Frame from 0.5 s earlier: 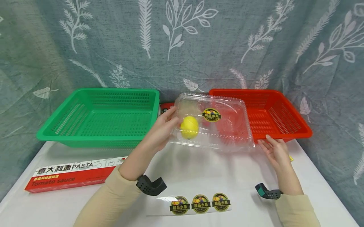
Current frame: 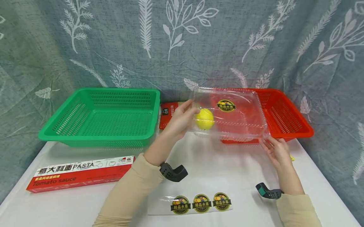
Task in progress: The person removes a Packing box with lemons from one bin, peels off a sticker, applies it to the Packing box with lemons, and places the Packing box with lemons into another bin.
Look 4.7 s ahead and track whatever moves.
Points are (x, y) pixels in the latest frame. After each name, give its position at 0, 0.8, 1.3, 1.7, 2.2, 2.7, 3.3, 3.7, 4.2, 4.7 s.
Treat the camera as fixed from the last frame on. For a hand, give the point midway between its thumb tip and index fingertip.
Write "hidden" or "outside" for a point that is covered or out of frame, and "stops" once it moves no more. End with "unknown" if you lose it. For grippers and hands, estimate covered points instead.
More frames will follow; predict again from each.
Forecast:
clear plastic box with lemon: (227, 113) (249, 104) (253, 108) (253, 112) (253, 118) stops
left hand: (188, 105) (210, 99) (216, 104) (218, 106) (223, 112) (228, 116) (229, 118) (229, 118) (230, 117) (233, 117)

